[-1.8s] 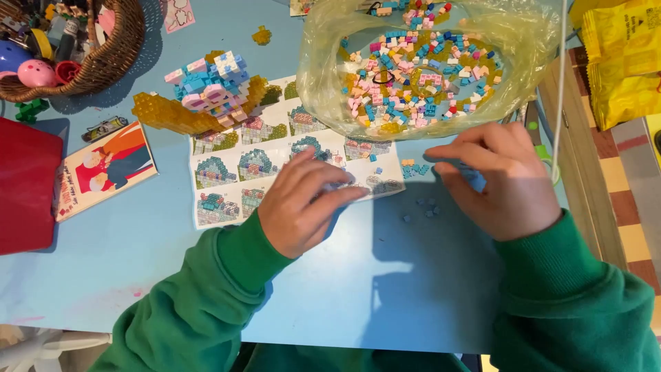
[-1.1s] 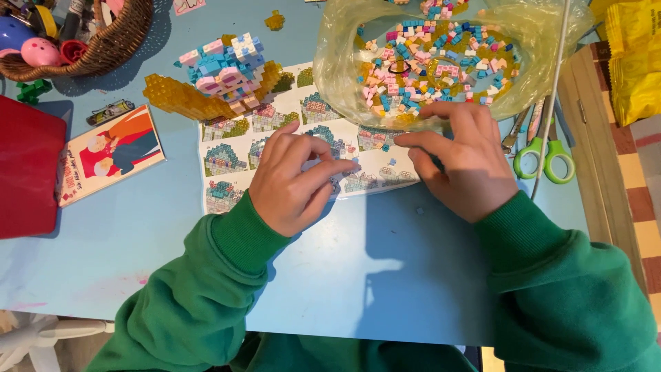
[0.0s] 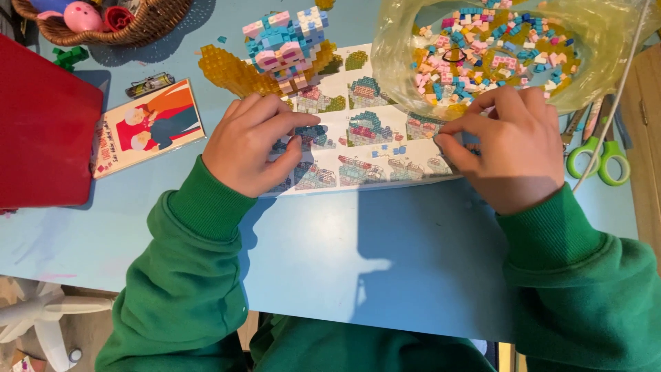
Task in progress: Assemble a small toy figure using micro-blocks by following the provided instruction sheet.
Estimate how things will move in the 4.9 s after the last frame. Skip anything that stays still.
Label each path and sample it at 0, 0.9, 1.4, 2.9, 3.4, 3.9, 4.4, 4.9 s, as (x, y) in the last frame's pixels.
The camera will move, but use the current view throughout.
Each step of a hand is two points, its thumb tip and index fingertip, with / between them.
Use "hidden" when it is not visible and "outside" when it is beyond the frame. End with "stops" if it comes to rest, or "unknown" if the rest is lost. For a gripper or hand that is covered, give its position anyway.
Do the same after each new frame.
tiny light-blue brick: hidden (476, 183) (408, 171) (407, 163) hidden hidden hidden hidden
left hand: (293, 136)/(314, 122) (320, 154)/(339, 147) (376, 171)/(392, 138) (397, 167)/(378, 174) (394, 170)/(385, 196) (397, 176)/(398, 180) (412, 173)/(386, 164) (374, 166)/(379, 159)
right hand: (442, 138)/(450, 127) (479, 187)/(487, 177) (421, 165)/(416, 165) (410, 161)/(418, 158) (436, 149)/(431, 184) (419, 164)/(427, 187) (424, 164)/(418, 165) (497, 157)/(481, 141)

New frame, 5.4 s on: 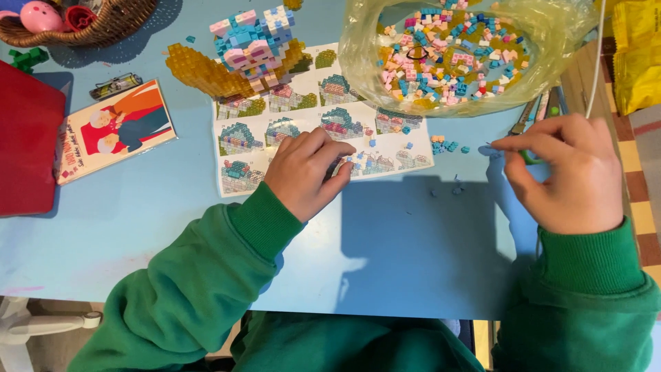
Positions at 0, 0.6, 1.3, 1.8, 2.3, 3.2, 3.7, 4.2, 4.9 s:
small white and light-blue block cluster: (360, 159) (360, 159) (360, 159) (360, 159) (360, 159) (360, 159) (367, 171) (369, 174) (375, 173)
left hand: (348, 165)/(349, 154) (351, 165)/(352, 157) (356, 169)/(357, 156) (355, 169)/(357, 155) (356, 171)/(355, 160) (346, 177)/(353, 160) (355, 178)/(348, 175) (355, 174)/(363, 169) (375, 183)/(368, 133)
right hand: (514, 151)/(501, 138) (466, 187)/(471, 173) (422, 193)/(422, 180) (437, 165)/(444, 143) (401, 158)/(403, 142) (406, 159)/(405, 147) (404, 161)/(409, 152) (401, 162)/(405, 153) (404, 157)/(408, 149)

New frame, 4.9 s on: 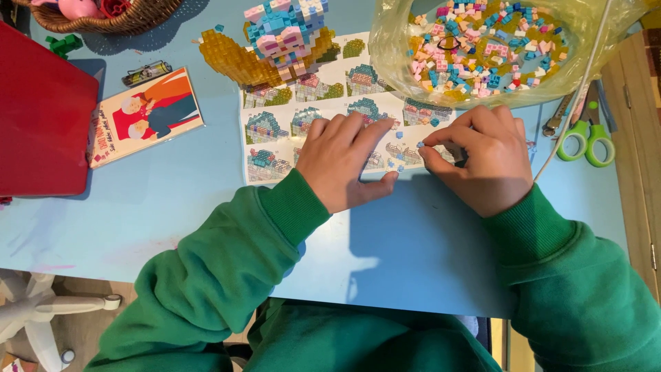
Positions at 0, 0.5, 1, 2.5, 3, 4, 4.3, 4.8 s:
blue and pink micro-block figure with golden base: (275, 44) (275, 44) (275, 44) (275, 44) (275, 44) (282, 43) (280, 57) (281, 59)
small white and light-blue block cluster: (395, 164) (395, 164) (398, 164) (395, 161) (397, 162) (402, 162) (426, 136) (341, 19)
tiny light-blue brick: (420, 145) (422, 145) (403, 166) hidden hidden hidden hidden hidden
left hand: (393, 174)/(389, 123) (379, 177)/(389, 143) (392, 174)/(388, 155) (384, 168)/(391, 150) (175, 78)/(100, 37) (261, 75)/(240, 37) (256, 87)/(242, 48) (259, 90)/(248, 51)
right hand: (424, 149)/(429, 141) (426, 149)/(432, 141) (407, 168)/(409, 161) (432, 171)/(417, 139) (406, 175)/(399, 142) (405, 173)/(410, 151) (428, 156)/(436, 120) (343, 34)/outside

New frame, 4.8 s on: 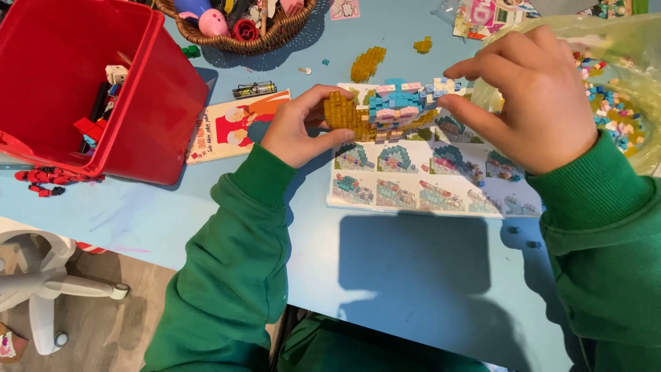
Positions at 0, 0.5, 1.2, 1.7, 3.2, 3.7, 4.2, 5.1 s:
blue and pink micro-block figure with golden base: (386, 113) (388, 114) (389, 114) (389, 114) (388, 114) (399, 106) (400, 104) (404, 101)
small white and light-blue block cluster: (446, 88) (441, 93) (442, 91) (444, 91) (433, 92) (435, 91) (433, 92) (442, 86)
left hand: (353, 132)/(351, 98) (353, 134)/(353, 101) (355, 134)/(355, 101) (356, 136)/(355, 103) (353, 134)/(352, 103) (405, 116)/(409, 80) (404, 110)/(404, 81) (405, 107)/(408, 81)
right hand: (445, 101)/(452, 71) (444, 109)/(446, 77) (463, 111)/(455, 57) (452, 103)/(446, 78) (440, 84)/(420, 75) (440, 82)/(433, 86) (438, 83)/(429, 81) (466, 59)/(435, 68)

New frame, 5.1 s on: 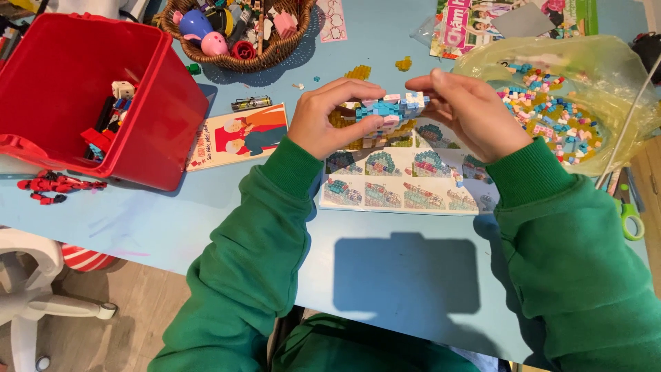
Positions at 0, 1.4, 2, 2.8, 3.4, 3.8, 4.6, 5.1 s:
blue and pink micro-block figure with golden base: (379, 113) (380, 116) (381, 129) (379, 134) (378, 134) (373, 130) (367, 130) (367, 128)
small white and light-blue block cluster: (414, 100) (417, 105) (416, 107) (415, 111) (411, 117) stops
left hand: (381, 118)/(383, 96) (384, 123)/(385, 98) (412, 108)/(404, 112) (411, 112)/(404, 118) (400, 109)/(404, 76) (351, 130)/(354, 85) (337, 153)/(346, 123) (338, 152)/(346, 122)
right hand: (433, 77)/(408, 85) (428, 88)/(427, 118) (422, 104)/(428, 125) (417, 111)/(429, 131) (413, 108)/(424, 133) (408, 108)/(425, 133) (403, 107)/(420, 131) (403, 104)/(427, 131)

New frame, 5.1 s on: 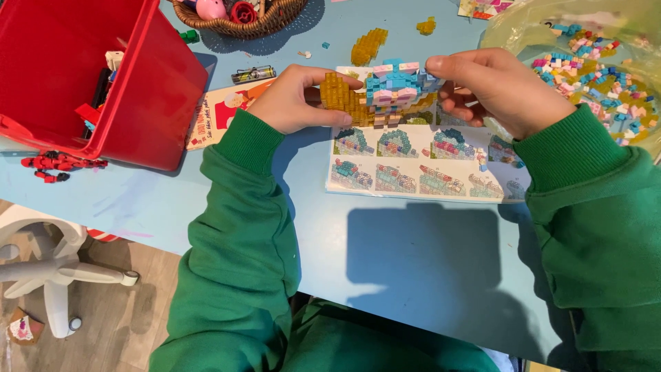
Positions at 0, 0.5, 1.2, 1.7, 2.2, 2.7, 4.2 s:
blue and pink micro-block figure with golden base: (384, 95) (385, 93) (384, 94) (392, 94) (401, 91) (402, 92) (385, 83)
small white and light-blue block cluster: (431, 79) (437, 70) (438, 70) (436, 84) (437, 83) (435, 83) (432, 59)
left hand: (351, 122)/(361, 89) (350, 118)/(359, 86) (350, 110)/(356, 83) (409, 98)/(405, 41) (425, 102)/(425, 74) (427, 101)/(420, 75) (369, 85)/(364, 38)
right hand: (427, 65)/(454, 98) (458, 38)/(446, 95) (433, 87)/(439, 63) (430, 96)/(443, 72) (433, 96)/(445, 70) (451, 68)/(445, 76) (460, 49)/(447, 81)

